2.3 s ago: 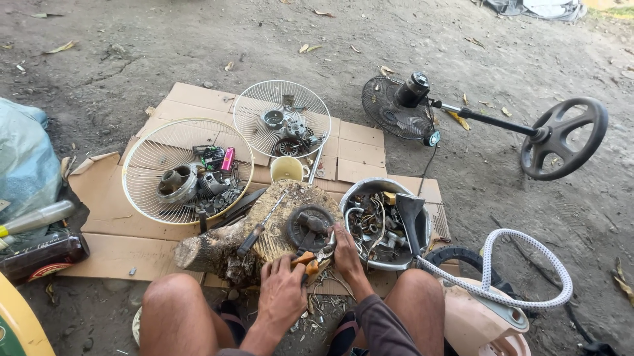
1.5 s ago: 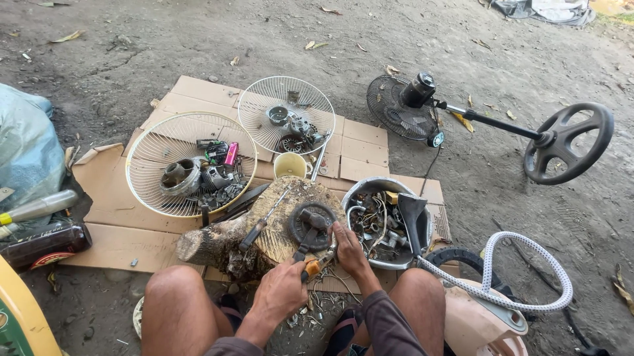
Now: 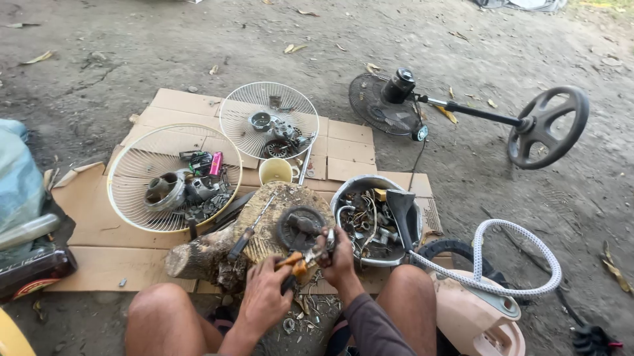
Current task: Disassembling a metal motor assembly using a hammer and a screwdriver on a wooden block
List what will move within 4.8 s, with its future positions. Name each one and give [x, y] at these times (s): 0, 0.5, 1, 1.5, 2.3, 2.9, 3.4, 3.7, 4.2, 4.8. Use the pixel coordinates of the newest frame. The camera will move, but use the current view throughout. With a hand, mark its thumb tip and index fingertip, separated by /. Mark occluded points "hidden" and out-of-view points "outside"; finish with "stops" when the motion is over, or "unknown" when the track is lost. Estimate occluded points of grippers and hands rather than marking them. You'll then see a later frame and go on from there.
orange-handled pliers: [298, 264] [303, 251] [299, 245] [292, 251] [305, 254] [305, 267] [299, 259] [306, 258] [304, 260] [310, 264]
small curved metal fitting: [330, 241] [320, 242] [315, 237] [330, 245] [327, 250] [328, 253] [322, 248] [327, 246] [326, 239] [324, 243]
left hand: [290, 286]/[292, 270] [311, 271]/[303, 255] [302, 265]/[291, 249] [289, 267]/[288, 247] [290, 265]/[292, 256] [299, 294]/[308, 274] [290, 280]/[292, 273] [295, 288]/[299, 265] [301, 278]/[297, 270] [301, 288]/[302, 283]
right hand: [340, 226]/[328, 230] [330, 233]/[319, 237] [317, 242]/[306, 252] [332, 232]/[327, 241] [324, 233]/[312, 241] [322, 235]/[315, 247] [327, 232]/[316, 240] [331, 229]/[320, 237] [335, 230]/[322, 239] [331, 232]/[325, 248]

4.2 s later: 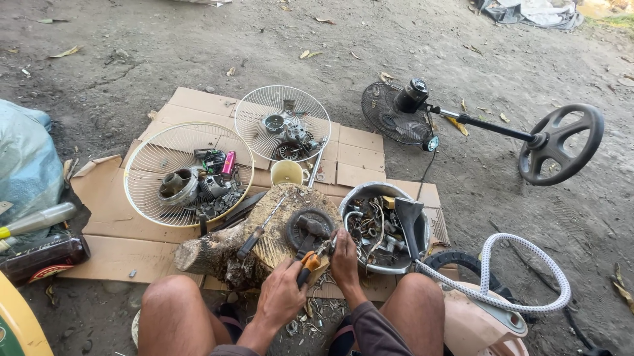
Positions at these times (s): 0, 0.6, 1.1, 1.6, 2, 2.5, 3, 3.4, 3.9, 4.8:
orange-handled pliers: [311, 261] [317, 265] [313, 256] [319, 265] [319, 265] [324, 268] [319, 258] [322, 259] [317, 265] [312, 261]
small curved metal fitting: [334, 241] [331, 246] [333, 249] [338, 245] [334, 249] [337, 247] [345, 240] [343, 247] [335, 254] [345, 247]
left hand: [307, 279]/[303, 271] [307, 289]/[308, 284] [297, 275]/[306, 259] [309, 284]/[309, 277] [305, 285]/[308, 267] [312, 293]/[316, 276] [319, 277]/[313, 271] [306, 278]/[313, 264] [306, 281]/[307, 272] [305, 288]/[310, 271]
right hand: [344, 233]/[330, 242] [338, 235]/[332, 251] [339, 236]/[331, 241] [348, 229]/[339, 244] [342, 232]/[338, 248] [345, 228]/[339, 245] [353, 226]/[342, 237] [351, 233]/[342, 241] [340, 236]/[332, 246] [348, 230]/[341, 239]

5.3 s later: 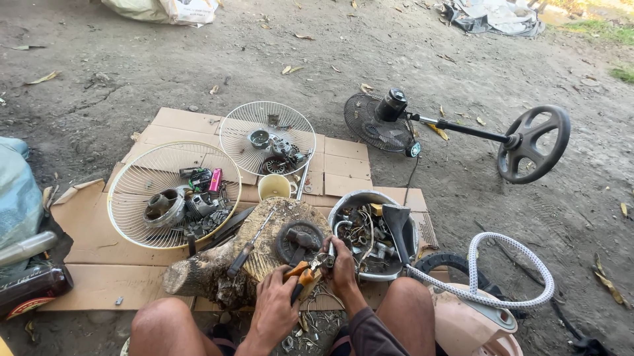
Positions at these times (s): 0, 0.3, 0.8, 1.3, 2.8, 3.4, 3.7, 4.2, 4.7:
orange-handled pliers: [304, 272] [306, 270] [309, 276] [310, 279] [323, 296] [298, 271] [296, 264] [300, 276] [316, 288]
small curved metal fitting: [331, 252] [326, 256] [326, 261] [337, 253] [342, 255] [334, 258] [325, 255] [342, 245] [337, 250]
left hand: [303, 296]/[300, 284] [304, 291]/[300, 277] [302, 297]/[307, 303] [306, 307]/[313, 302] [317, 322]/[329, 323] [299, 300]/[296, 280] [284, 286]/[290, 268] [302, 304]/[312, 300] [309, 313]/[315, 311]
right hand: [338, 239]/[327, 247] [334, 240]/[320, 251] [328, 238]/[321, 253] [342, 234]/[333, 245] [349, 237]/[342, 247] [330, 238]/[328, 249] [313, 254]/[314, 252] [349, 232]/[341, 239] [346, 237]/[335, 245]

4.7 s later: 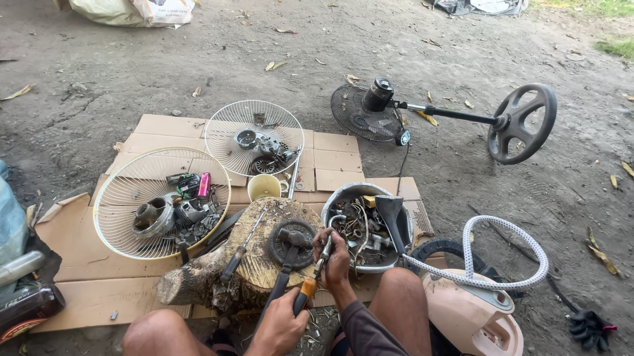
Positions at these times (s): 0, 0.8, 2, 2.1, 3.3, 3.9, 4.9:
orange-handled pliers: [308, 287] [300, 286] [298, 277] [299, 277] [307, 289] stops
small curved metal fitting: [327, 247] [317, 255] [323, 252] [324, 252] [324, 251] [322, 255] [318, 257]
left hand: [302, 313]/[308, 310] [296, 313]/[311, 296] [291, 301]/[294, 284] [291, 300]/[295, 284] [302, 320]/[317, 309] stops
right hand: [335, 233]/[324, 242] [314, 239]/[311, 248] [327, 231]/[317, 242] [328, 231]/[317, 242] [328, 232]/[317, 245] [325, 235]/[318, 249] [321, 238]/[316, 256]

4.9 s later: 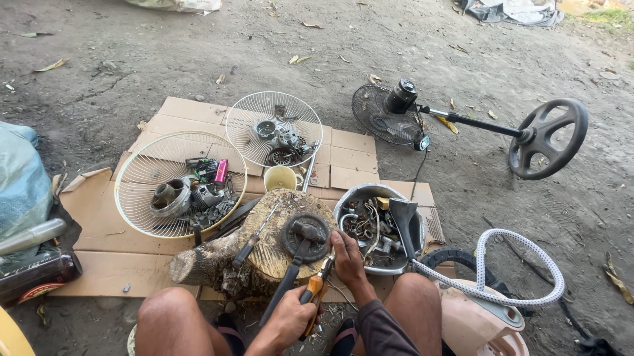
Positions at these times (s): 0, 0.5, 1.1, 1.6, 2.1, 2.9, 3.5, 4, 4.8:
orange-handled pliers: [315, 285] [301, 269] [294, 256] [285, 256] [273, 248] stops
small curved metal fitting: [332, 252] [346, 238] [340, 241] [334, 242] [367, 230] [354, 224] [368, 220] [358, 225] [330, 249]
left hand: [311, 308]/[326, 300] [303, 291]/[306, 288] [301, 279]/[304, 275] [288, 274]/[282, 274] [302, 255]/[300, 250] [335, 231]/[351, 231] [273, 193]/[262, 193] [292, 284]/[280, 270] [295, 285]/[290, 272]
right hand: [336, 233]/[330, 250] [358, 226]/[343, 232] [351, 230]/[344, 233] [347, 233]/[338, 234] [381, 223]/[360, 218] [370, 215]/[356, 213] [364, 222]/[363, 216] [357, 228]/[359, 219] [326, 253]/[327, 246]

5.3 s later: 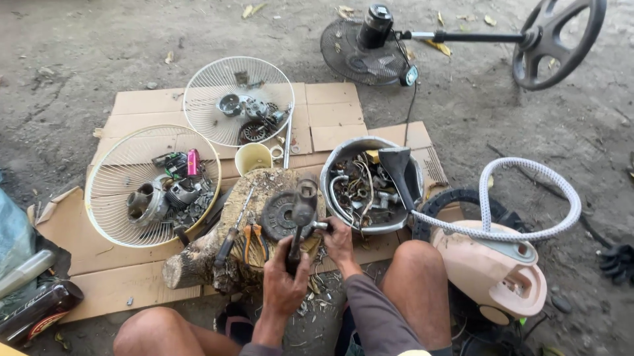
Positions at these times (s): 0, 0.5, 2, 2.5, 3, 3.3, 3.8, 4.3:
small curved metal fitting: [321, 226] [320, 225] [313, 222] stops
black-handled hammer: [296, 240] [300, 247] [287, 238] [281, 238] [282, 238] [291, 253] [290, 244] [281, 240]
left hand: [307, 254]/[305, 241] [302, 266]/[299, 252] [298, 250]/[295, 248] [292, 251]/[288, 247] [292, 252]/[290, 251] [295, 270]/[294, 263] [297, 257]/[295, 254] [294, 250]/[294, 248]
right hand: [319, 230]/[319, 221] [320, 228]/[318, 222] [308, 226]/[309, 218] stops

